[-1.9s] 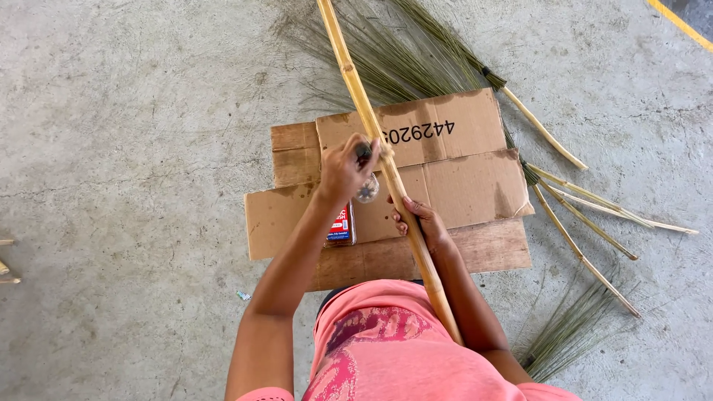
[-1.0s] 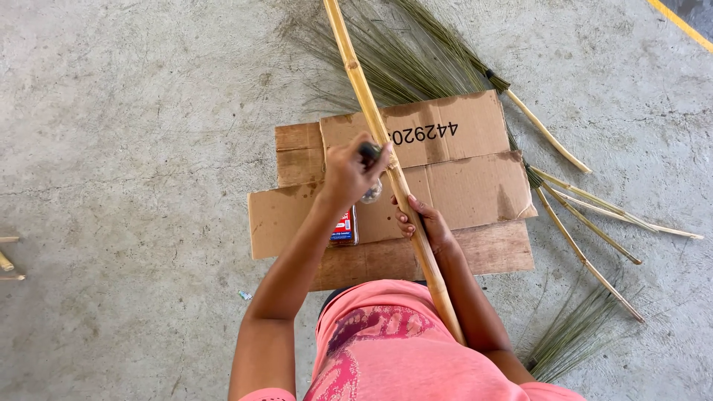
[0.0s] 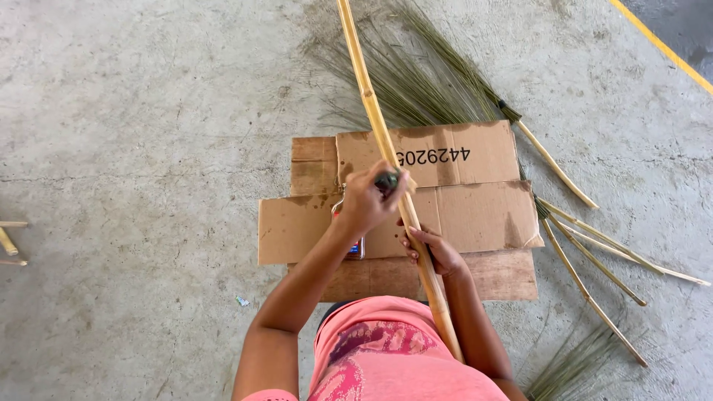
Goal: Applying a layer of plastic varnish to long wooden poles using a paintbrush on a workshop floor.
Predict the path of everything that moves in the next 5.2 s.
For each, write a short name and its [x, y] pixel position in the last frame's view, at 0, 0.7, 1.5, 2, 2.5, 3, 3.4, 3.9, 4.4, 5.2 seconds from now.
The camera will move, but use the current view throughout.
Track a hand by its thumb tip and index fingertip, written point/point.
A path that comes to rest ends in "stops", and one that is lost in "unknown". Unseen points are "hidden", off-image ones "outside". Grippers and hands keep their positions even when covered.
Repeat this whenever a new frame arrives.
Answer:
broom with golden wooden pole: [396, 176] [400, 168] [398, 167] [405, 177] [426, 189] [415, 184] [408, 191] [399, 189] [384, 187] [371, 170]
green-handled paintbrush: [393, 180] [360, 177] [382, 179] [337, 172] [421, 266] [420, 267] [417, 268] [411, 262] [407, 265] [398, 250]
broom with pale greenish pole: hidden [566, 312] [566, 312] [566, 312] [566, 312] [575, 319] [573, 330] [472, 190] [450, 115] [460, 196]
left hand: [407, 178]/[396, 182] [372, 173]/[365, 179] [390, 176]/[381, 180] [343, 172]/[340, 160] [458, 287]/[430, 271] [455, 286]/[428, 273] [452, 285]/[425, 272] [446, 276]/[422, 267] [438, 273]/[415, 263] [430, 258]/[407, 252]
right hand: [413, 227]/[400, 224] [424, 223]/[407, 223] [421, 221]/[412, 224] [422, 223]/[412, 218] [447, 203]/[439, 201] [525, 272]/[536, 264] [513, 272]/[534, 273] [461, 188]/[465, 190] [444, 111]/[454, 117] [421, 97]/[430, 91]

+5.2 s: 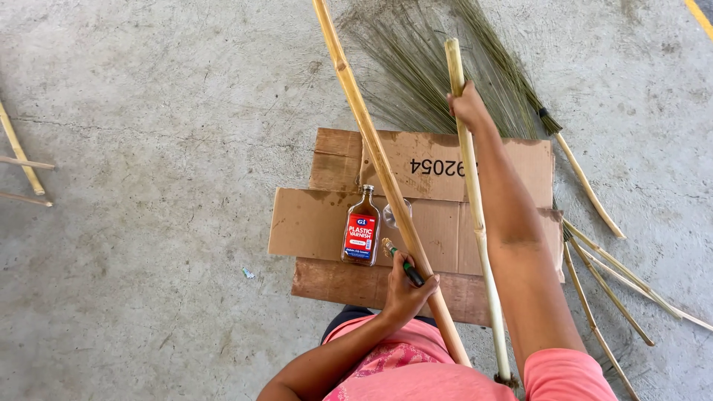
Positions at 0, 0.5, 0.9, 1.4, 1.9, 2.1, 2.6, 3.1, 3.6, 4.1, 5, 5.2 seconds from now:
broom with golden wooden pole: [385, 176] [379, 184] [392, 188] [382, 194] [375, 214] [379, 215] [381, 219] [388, 211] [401, 214] [434, 209] stops
green-handled paintbrush: [404, 264] [399, 264] [405, 268] [396, 266] [392, 271] [394, 270] [396, 279] [398, 268] [406, 268] [375, 254] [392, 227] [398, 220]
broom with pale greenish pole: [478, 217] [493, 291] [496, 257] [499, 221] [453, 164] [449, 156] [439, 135] [411, 120] [437, 146] stops
left hand: [437, 276]/[414, 268] [429, 271]/[406, 264] [434, 274]/[411, 266] [427, 276]/[404, 269] [422, 280]/[400, 273] [424, 277]/[401, 271] [428, 285]/[404, 278] [429, 278]/[406, 271] [437, 279]/[413, 270] [404, 256]/[388, 259] [406, 230]/[408, 224] [415, 226]/[412, 215]
right hand: [447, 96]/[457, 89] [480, 259]/[496, 241] [487, 157]/[509, 134] [486, 201]/[504, 190] [456, 253]/[464, 233] [452, 264]/[469, 251] [447, 207]/[461, 191] [435, 211]/[445, 186] [446, 280]/[433, 269] [444, 287]/[462, 274] [436, 287]/[457, 259] [434, 285]/[455, 259]

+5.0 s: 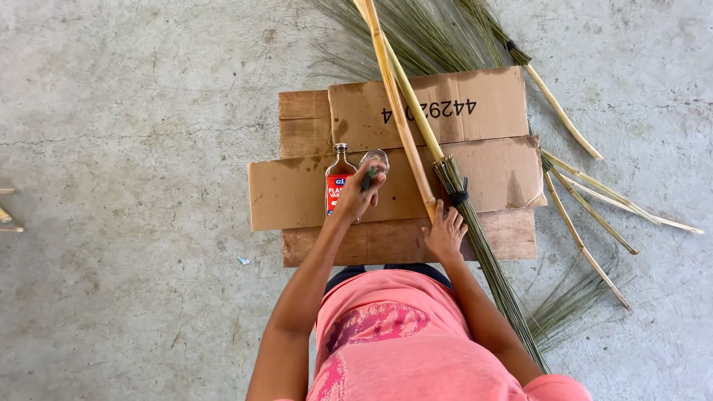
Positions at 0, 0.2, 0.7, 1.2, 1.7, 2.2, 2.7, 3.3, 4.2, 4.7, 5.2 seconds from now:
green-handled paintbrush: [371, 174] [377, 166] [382, 161] [410, 160] [421, 168] [420, 167] [426, 166] [424, 183] stops
glass varnish bottle with red label: [340, 185] [340, 185] [340, 185] [340, 185] [340, 185] [338, 183] [339, 181] [364, 191] [366, 202] [359, 202] [353, 199]
small metal bottle cap: [340, 147] [340, 147] [340, 147] [340, 147] [340, 147] [340, 147] [339, 143] [364, 161] [379, 171] [393, 159] [415, 156]
left hand: [385, 175]/[387, 168] [395, 170]/[391, 159] [397, 160]/[389, 147] [408, 179]/[415, 177] [415, 179]/[423, 178] [355, 195]/[319, 175] [357, 199]/[319, 167] [384, 199]/[341, 168] [377, 234]/[349, 172] [366, 232]/[344, 180] [359, 230]/[341, 180]
right hand: [424, 228]/[443, 198] [422, 227]/[440, 198] [377, 175]/[398, 143] [361, 178]/[388, 153] [418, 255]/[425, 234] [410, 220]/[414, 202] [401, 198]/[404, 185] [349, 147]/[376, 151] [393, 174]/[366, 169] [396, 168]/[379, 162] [412, 170]/[406, 149]

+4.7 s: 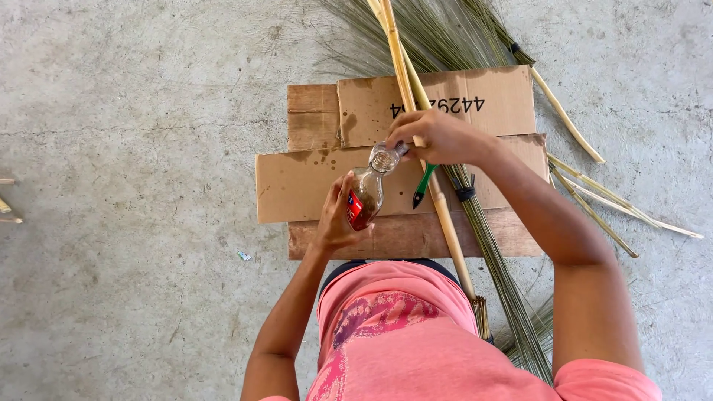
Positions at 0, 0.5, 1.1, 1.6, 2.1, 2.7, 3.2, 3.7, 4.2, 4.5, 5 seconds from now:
glass varnish bottle with red label: [364, 195] [359, 194] [360, 193] [361, 191] [361, 192] [362, 190] [370, 172] [390, 183] [392, 198] [398, 205] [408, 256]
small metal bottle cap: [401, 147] [420, 149] [427, 154] [425, 155] [424, 155] [425, 152] [418, 135] [418, 137] [424, 140] [425, 146] [437, 186]
left hand: [371, 226]/[349, 173] [363, 226]/[345, 176] [360, 226]/[348, 173] [360, 226]/[348, 173] [360, 227]/[348, 173] [359, 226]/[348, 172] [362, 206]/[351, 147] [374, 207]/[369, 145] [381, 214]/[376, 153] [385, 214]/[380, 154] [394, 253]/[396, 176]
right hand: [402, 160]/[386, 153] [417, 164]/[411, 143] [424, 166]/[419, 149] [420, 166]/[416, 150] [421, 167]/[416, 150] [422, 163]/[419, 145] [419, 146]/[414, 125] [425, 139]/[406, 125] [422, 126]/[434, 137] [423, 143]/[423, 135] [437, 164]/[448, 169]

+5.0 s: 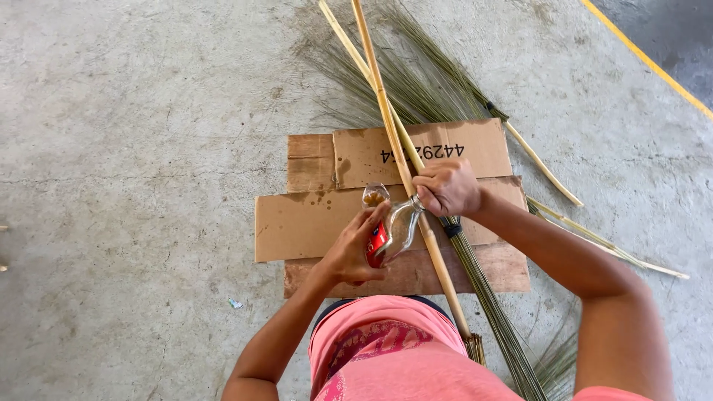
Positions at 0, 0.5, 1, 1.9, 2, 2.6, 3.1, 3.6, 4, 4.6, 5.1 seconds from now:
broom with golden wooden pole: [410, 189] [410, 189] [410, 189] [410, 189] [410, 189] [410, 189] [412, 192] [422, 192] [428, 189] [430, 185] [426, 182]
green-handled paintbrush: [419, 193] [419, 193] [419, 193] [419, 191] [401, 193] [363, 167] [388, 176] [385, 181] [374, 177] [356, 151] [419, 131]
glass varnish bottle with red label: [392, 233] [395, 223] [345, 190] [362, 162] stops
small metal bottle cap: [420, 200] [423, 198] [347, 172] [350, 163] stops
left hand: [384, 273]/[385, 199] [390, 266]/[389, 203] [351, 238]/[323, 194] [368, 218]/[367, 196] [382, 227]/[394, 211] [357, 191]/[350, 184] [384, 196]/[378, 191] [384, 199]/[378, 192] [370, 192]/[367, 188] [327, 157]/[334, 162] [409, 152]/[405, 146]
right hand: [420, 186]/[431, 194] [421, 187]/[428, 191] [418, 204]/[423, 198] [407, 250]/[404, 242] [398, 260]/[392, 251] [400, 239]/[404, 220] [420, 247]/[433, 226] [428, 238]/[438, 224] [433, 237]/[435, 231] [437, 241]/[435, 243] [433, 237]/[433, 239]

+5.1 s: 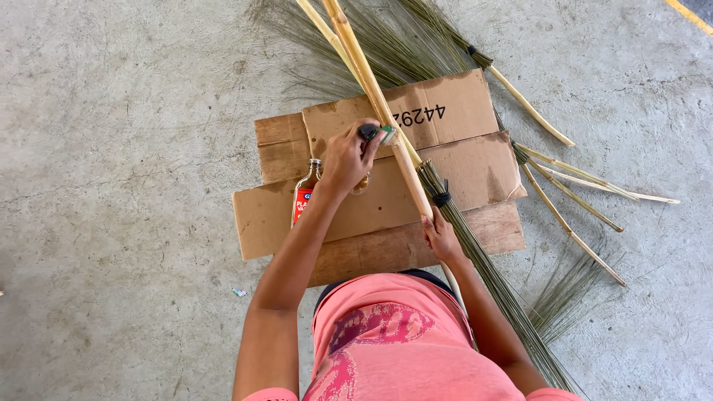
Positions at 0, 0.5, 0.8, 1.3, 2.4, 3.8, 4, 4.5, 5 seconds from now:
green-handled paintbrush: [379, 134] [379, 120] [374, 124] [385, 108] [384, 142] [352, 181] [350, 182] [350, 184] [353, 157]
small clear plastic cup: [359, 182] [359, 182] [359, 182] [359, 182] [359, 182] [359, 182] [359, 182] [359, 182] [370, 155]
left hand: [382, 134]/[377, 127] [392, 127]/[385, 120] [389, 123]/[378, 123] [408, 117]/[398, 109] [403, 138]/[389, 146] [362, 183]/[351, 179] [357, 186]/[351, 180] [355, 189]/[354, 179] [360, 158]/[350, 162]
right hand: [422, 215]/[422, 216] [419, 215]/[423, 215] [420, 215]/[423, 215] [413, 220]/[426, 209] [416, 216]/[427, 208] [425, 202]/[423, 206] stops

